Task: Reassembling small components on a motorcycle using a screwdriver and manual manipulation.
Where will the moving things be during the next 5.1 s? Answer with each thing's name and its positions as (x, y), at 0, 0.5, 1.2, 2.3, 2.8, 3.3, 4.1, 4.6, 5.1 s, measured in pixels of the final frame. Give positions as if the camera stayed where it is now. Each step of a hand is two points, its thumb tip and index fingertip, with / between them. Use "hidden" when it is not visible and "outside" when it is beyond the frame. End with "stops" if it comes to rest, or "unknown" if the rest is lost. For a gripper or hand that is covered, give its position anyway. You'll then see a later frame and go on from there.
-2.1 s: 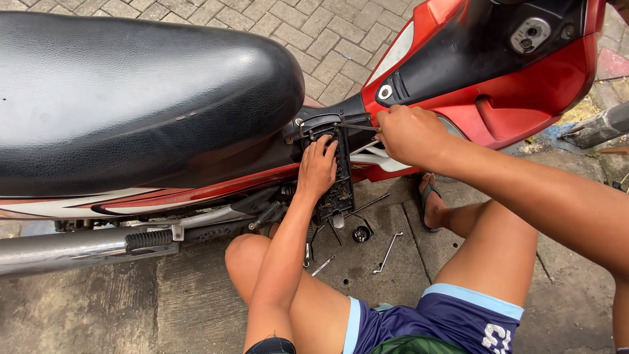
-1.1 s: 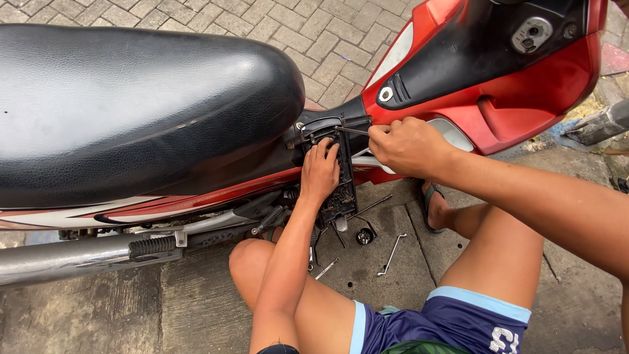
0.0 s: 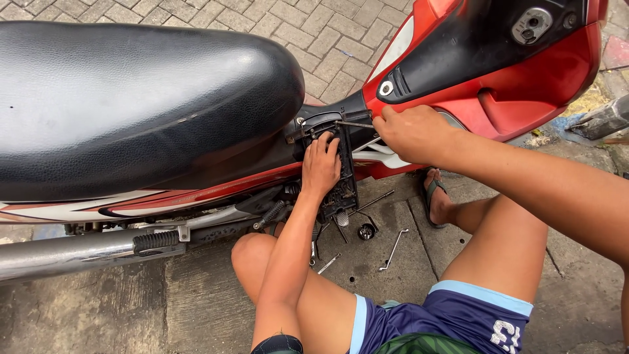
right hand: (401, 139)/(393, 128) (386, 126)/(389, 123) (381, 121)/(382, 123) (383, 137)/(385, 135) (384, 138)/(383, 133) (381, 139)/(381, 134) (385, 152)/(388, 136) (388, 150)/(394, 148) (389, 143)/(387, 140)

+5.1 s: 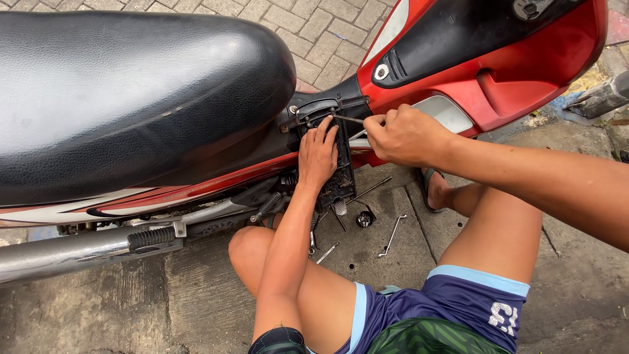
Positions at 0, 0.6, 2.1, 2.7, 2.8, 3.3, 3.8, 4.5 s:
right hand: (385, 130)/(383, 126) (382, 128)/(378, 122) (379, 132)/(377, 129) (380, 131)/(379, 126) (385, 126)/(389, 124) (370, 132)/(369, 129) (382, 125)/(379, 124) (383, 130)/(382, 126)

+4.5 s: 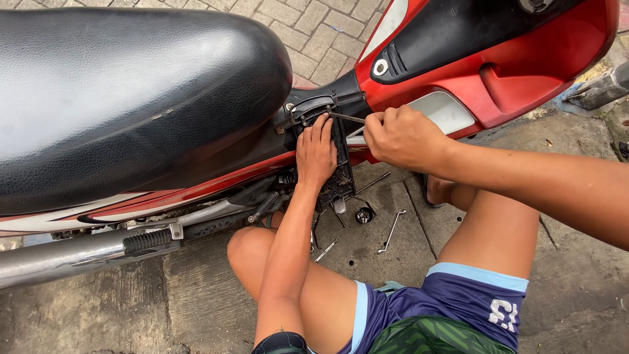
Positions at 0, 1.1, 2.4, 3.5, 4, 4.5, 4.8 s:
yellow-handled screwdriver: (367, 121) (406, 150) (399, 193) (403, 195) (403, 190) (380, 210) (362, 212)
left hand: (330, 143)/(330, 120) (331, 141)/(331, 119) (328, 113)/(326, 116) (320, 108)/(316, 111) (311, 213)/(306, 196) (322, 216)/(322, 194) (316, 214)/(331, 218)
right hand: (384, 130)/(382, 125) (423, 161)/(416, 153) (413, 205)/(407, 196) (417, 208)/(410, 199) (415, 205)/(412, 193) (397, 224)/(402, 225) (379, 223)/(385, 223)

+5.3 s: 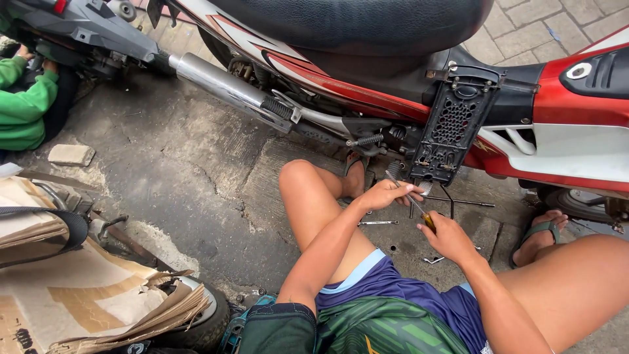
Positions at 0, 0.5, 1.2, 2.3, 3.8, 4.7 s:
yellow-handled screwdriver: (414, 204) (425, 193) (494, 193) (443, 209) (432, 219) (451, 211)
left hand: (411, 186)/(423, 193) (411, 169)/(418, 175) (445, 253)/(446, 196) (426, 236)/(446, 217) (426, 232)/(443, 233) (442, 235)/(454, 226)
right hand: (422, 228)/(427, 224) (446, 216)/(452, 203) (534, 219)/(516, 204) (482, 225)/(466, 213) (441, 233)/(435, 246) (460, 227)/(452, 239)

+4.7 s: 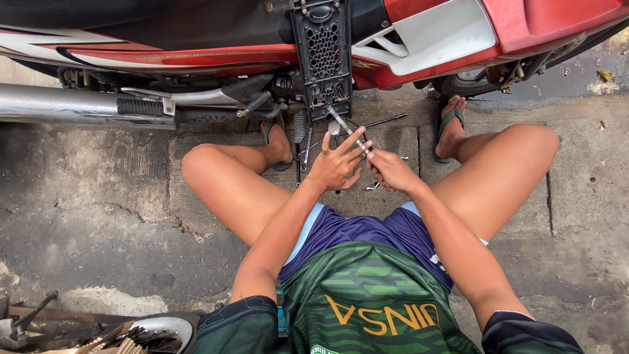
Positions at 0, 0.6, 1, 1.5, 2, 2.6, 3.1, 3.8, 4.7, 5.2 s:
yellow-handled screwdriver: (358, 141) (354, 143) (351, 145) (344, 150) (407, 123) (398, 161) (379, 157) (377, 156) (398, 163) (382, 177)
small black cup of screws: (363, 149) (363, 149) (363, 149) (363, 149) (363, 149) (363, 149) (363, 149) (370, 147) (393, 159) (374, 154)
left hand: (359, 167)/(365, 154) (354, 172)/(349, 163) (359, 180)/(348, 169) (348, 184)/(348, 171) (327, 140)/(335, 104) (340, 95)/(350, 110) (322, 79)/(336, 90) (334, 81)/(344, 94) (382, 154)/(375, 143) (360, 153)/(365, 142)
right hand: (371, 153)/(369, 167) (362, 157)/(361, 166) (364, 158)/(364, 170) (358, 160)/(357, 169) (413, 139)/(408, 150) (399, 166)/(405, 170) (370, 159)/(368, 159) (369, 157)/(368, 166) (407, 174)/(402, 169) (390, 174)/(384, 166)

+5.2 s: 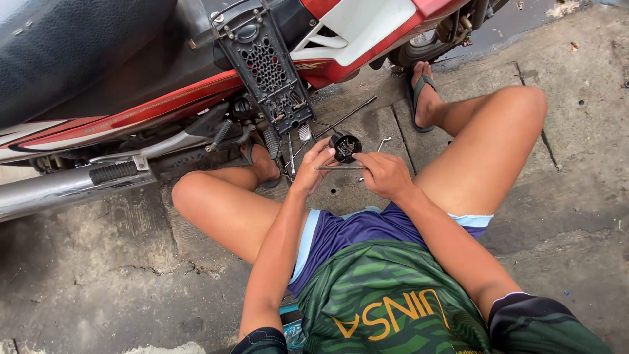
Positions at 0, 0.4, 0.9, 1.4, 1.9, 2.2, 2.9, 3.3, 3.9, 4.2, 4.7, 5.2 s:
yellow-handled screwdriver: (358, 168) (353, 173) (373, 151) (377, 138) (384, 147) (388, 152) (397, 163) (391, 162) (390, 160) (391, 163) (393, 159) (396, 155)
small black cup of screws: (346, 148) (347, 154) (337, 151) (337, 151) (338, 151) (339, 151) (339, 156) (342, 161) (344, 164) (344, 161) (341, 160) (342, 168)
left hand: (332, 151)/(335, 139) (333, 153)/(337, 146) (324, 150)/(328, 145) (324, 150)/(328, 145) (325, 150)/(329, 145) (326, 150)/(329, 145) (334, 155)/(334, 148) (340, 161)/(340, 153) (340, 159)/(342, 154) (335, 157)/(339, 154) (332, 153)/(339, 153) (341, 162)/(342, 160)
right hand: (364, 163)/(357, 158) (351, 165)/(355, 164) (364, 151)/(361, 141) (378, 142)/(373, 126) (373, 140)/(366, 134) (371, 141)/(360, 142) (347, 162)/(344, 156) (346, 167)/(346, 163) (344, 166)/(345, 165) (346, 163)/(348, 161) (352, 154)/(346, 151) (349, 170)/(348, 171)

